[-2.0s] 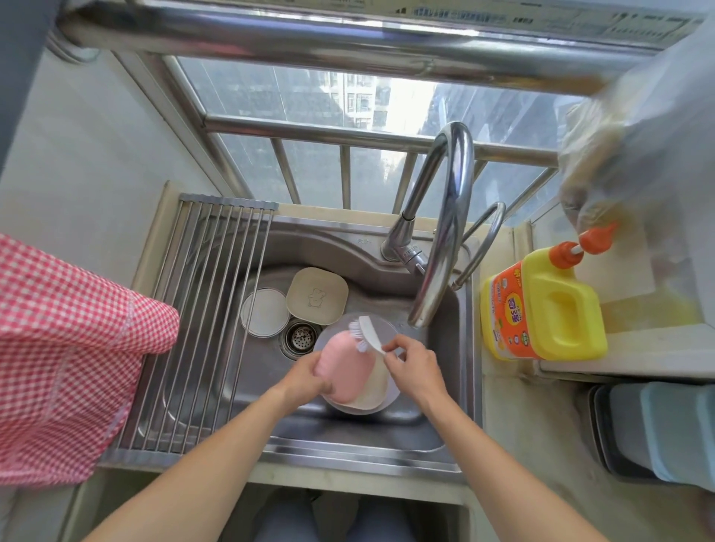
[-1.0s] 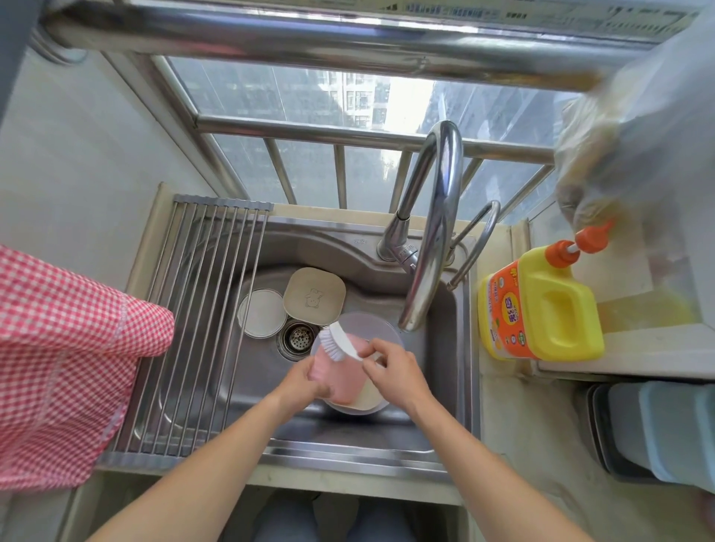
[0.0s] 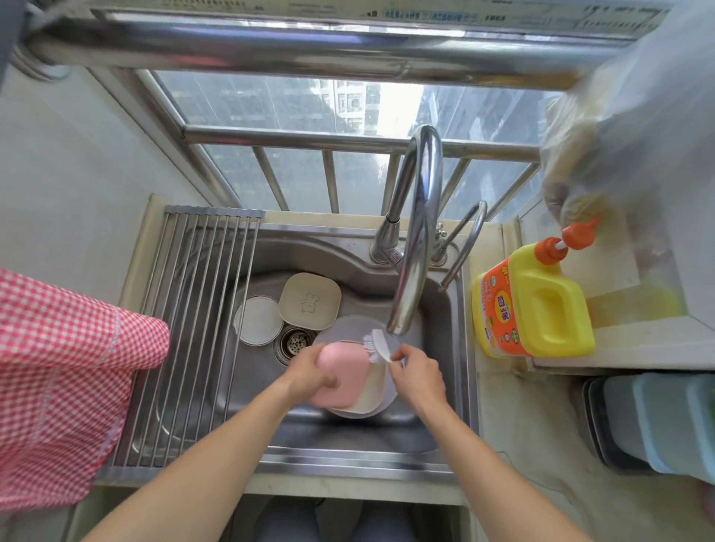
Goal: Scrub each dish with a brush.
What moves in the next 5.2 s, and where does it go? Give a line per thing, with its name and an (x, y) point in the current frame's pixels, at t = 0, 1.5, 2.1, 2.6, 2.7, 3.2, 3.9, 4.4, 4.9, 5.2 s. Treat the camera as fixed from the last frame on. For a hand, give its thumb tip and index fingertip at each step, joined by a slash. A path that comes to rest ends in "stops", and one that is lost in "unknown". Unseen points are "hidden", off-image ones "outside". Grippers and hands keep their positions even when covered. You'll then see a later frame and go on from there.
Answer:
pink square dish: (341, 374) (340, 376) (330, 371) (335, 374) (335, 375) (337, 376) (337, 365) (331, 370) (306, 343) (299, 295)
white dish brush: (384, 350) (379, 346) (357, 349) (352, 344) (349, 345) (377, 348) (368, 340) (355, 349) (364, 355) (361, 348)
left hand: (336, 386)/(339, 358) (333, 394)/(333, 378) (326, 387)/(324, 368) (330, 387)/(329, 366) (333, 389)/(329, 368) (329, 396)/(331, 375) (326, 372)/(324, 358) (327, 399)/(330, 379) (307, 359)/(302, 340) (310, 301)/(310, 307)
right hand: (397, 361)/(391, 362) (391, 358)/(389, 358) (376, 364)/(369, 362) (374, 356)/(367, 356) (373, 357)/(366, 357) (391, 358)/(387, 360) (386, 355)/(378, 353) (375, 364)/(369, 361) (379, 374)/(372, 368) (376, 365)/(372, 362)

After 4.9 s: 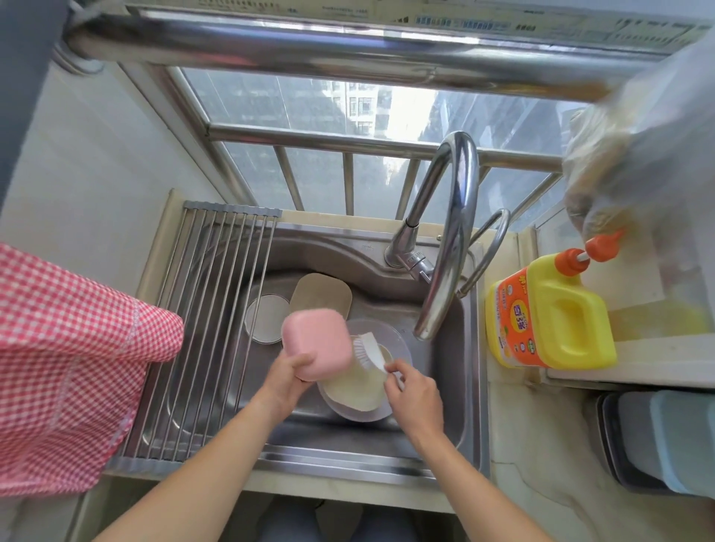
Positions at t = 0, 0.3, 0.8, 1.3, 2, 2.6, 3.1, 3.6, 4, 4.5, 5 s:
pink square dish: (317, 343) (312, 295) (318, 296) stops
white dish brush: (375, 358) (372, 350) (374, 369) (364, 366) (364, 381) (376, 395) (360, 398) (381, 379) (383, 379) (358, 406) (379, 383)
cream square dish: (355, 387) (355, 387) (355, 387) (358, 353) (353, 370) (369, 393) (371, 385) (364, 385) (366, 384) (367, 386) (369, 392)
left hand: (318, 359)/(312, 340) (323, 301)/(322, 307) (333, 321)/(338, 321) (324, 379)/(325, 371) (321, 381)/(322, 349) (325, 391)/(335, 359) (330, 389)/(341, 367) (324, 387)/(327, 375) (328, 381)/(334, 368) (325, 390)/(330, 373) (328, 395)/(333, 377)
right hand: (389, 377)/(382, 371) (387, 368)/(383, 365) (390, 386)/(384, 377) (379, 392)/(374, 374) (385, 396)/(381, 396) (396, 405)/(390, 407) (382, 411)/(376, 411) (409, 399)/(396, 391) (412, 393)/(401, 389) (382, 414)/(376, 410) (392, 398)/(389, 397)

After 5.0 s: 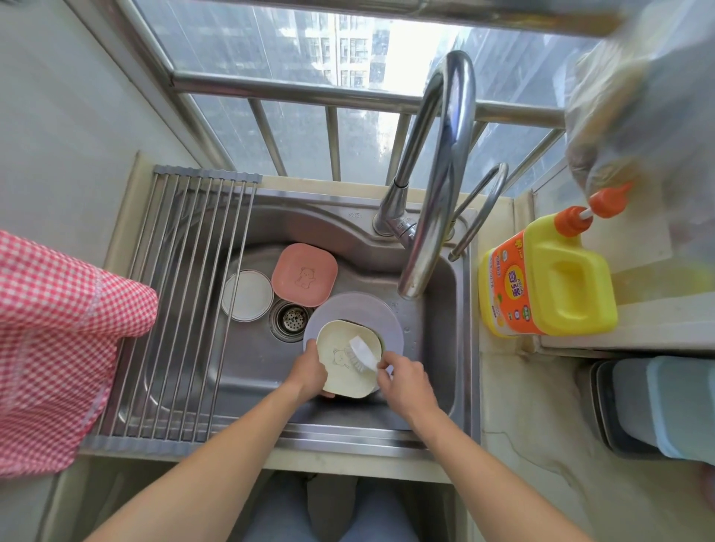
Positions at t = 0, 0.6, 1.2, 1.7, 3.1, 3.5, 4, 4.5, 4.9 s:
white dish brush: (368, 356) (368, 348) (369, 349) (360, 352) (341, 361) (367, 348) (366, 350) (370, 342) (351, 339)
left hand: (316, 370)/(320, 352) (322, 374)/(339, 356) (320, 384)/(344, 358) (319, 385)/(331, 356) (314, 383)/(330, 353) (313, 381)/(328, 349) (311, 381)/(325, 354) (316, 376)/(330, 354) (315, 373)/(328, 353)
right hand: (382, 371)/(378, 371) (383, 362)/(379, 362) (382, 365)/(379, 365) (375, 368)/(369, 367) (354, 377)/(349, 375) (388, 363)/(380, 362) (388, 359)/(381, 355) (392, 359)/(378, 342) (377, 364)/(361, 340)

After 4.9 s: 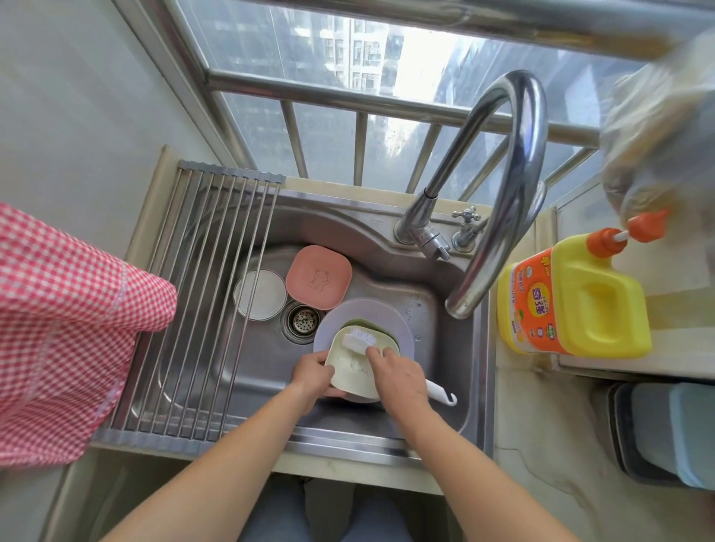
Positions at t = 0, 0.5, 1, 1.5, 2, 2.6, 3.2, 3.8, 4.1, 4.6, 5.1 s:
white dish brush: (365, 345) (373, 348) (380, 351) (378, 350) (356, 364) (353, 363) (353, 374) (352, 377) (379, 354) (351, 374) (374, 350)
right hand: (391, 372)/(375, 347) (401, 364)/(388, 354) (404, 361)/(397, 362) (404, 360)/(395, 360) (373, 376)/(368, 378) (372, 375)/(363, 374) (374, 381)/(365, 380) (374, 383)/(366, 381) (400, 362)/(393, 362) (371, 380)/(366, 377) (395, 363)/(389, 357)

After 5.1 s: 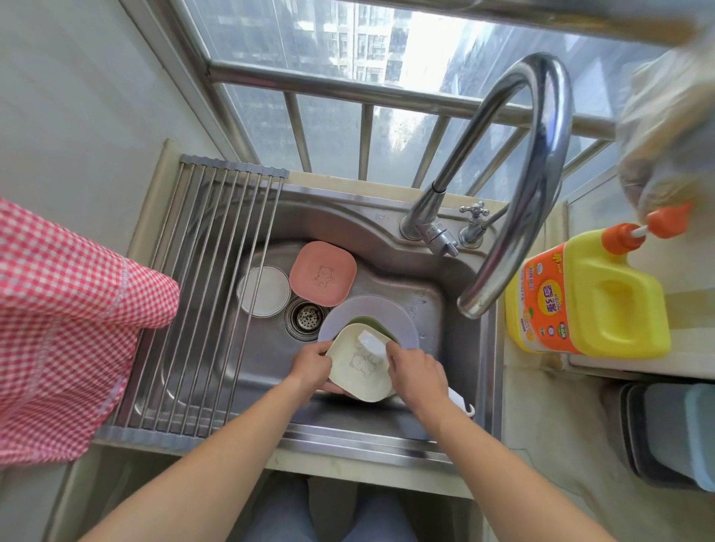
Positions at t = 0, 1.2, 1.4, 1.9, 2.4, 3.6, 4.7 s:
white dish brush: (379, 348) (395, 354) (405, 337) (390, 312) (372, 324) (355, 342) (389, 344)
cream square dish: (361, 362) (365, 358) (371, 352) (362, 355) (349, 349) (352, 363) (351, 358)
left hand: (323, 367)/(344, 345) (340, 379)/(349, 382) (352, 355)/(354, 359) (336, 339)/(345, 342) (324, 334)/(334, 337) (332, 337)/(341, 341) (327, 343)/(333, 342)
right hand: (400, 361)/(394, 355) (415, 366)/(411, 364) (417, 355)/(413, 358) (404, 330)/(398, 333) (390, 338)/(387, 342) (376, 360)/(374, 356) (399, 358)/(398, 358)

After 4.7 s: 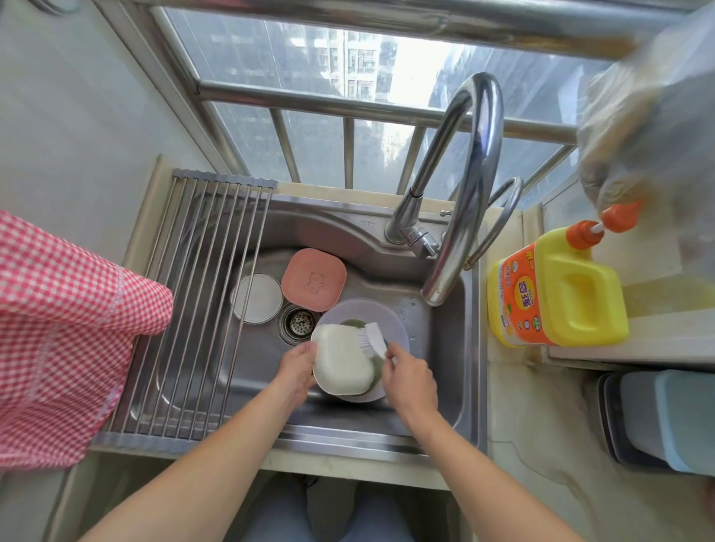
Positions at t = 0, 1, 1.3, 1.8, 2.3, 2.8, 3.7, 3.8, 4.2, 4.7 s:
white dish brush: (378, 344) (369, 338) (353, 335) (365, 321) (349, 317) (369, 333) (357, 331) (370, 330) (353, 326) (357, 324)
cream square dish: (342, 360) (339, 361) (336, 357) (341, 355) (341, 356) (343, 361) (332, 349) (337, 348) (314, 325) (317, 327)
left hand: (318, 346)/(324, 345) (315, 349)/(322, 352) (312, 342)/(319, 347) (316, 340)/(319, 347) (318, 339)/(324, 346) (319, 351)/(322, 347) (308, 344)/(317, 340) (308, 341)/(319, 334) (285, 332)/(293, 327) (292, 336)/(298, 334)
right hand: (388, 358)/(387, 358) (379, 353)/(376, 352) (368, 351)/(366, 349) (382, 331)/(378, 335) (369, 326)/(367, 328) (380, 346)/(380, 347) (369, 351)/(367, 350) (383, 345)/(380, 343) (368, 344)/(369, 342) (372, 346)/(374, 347)

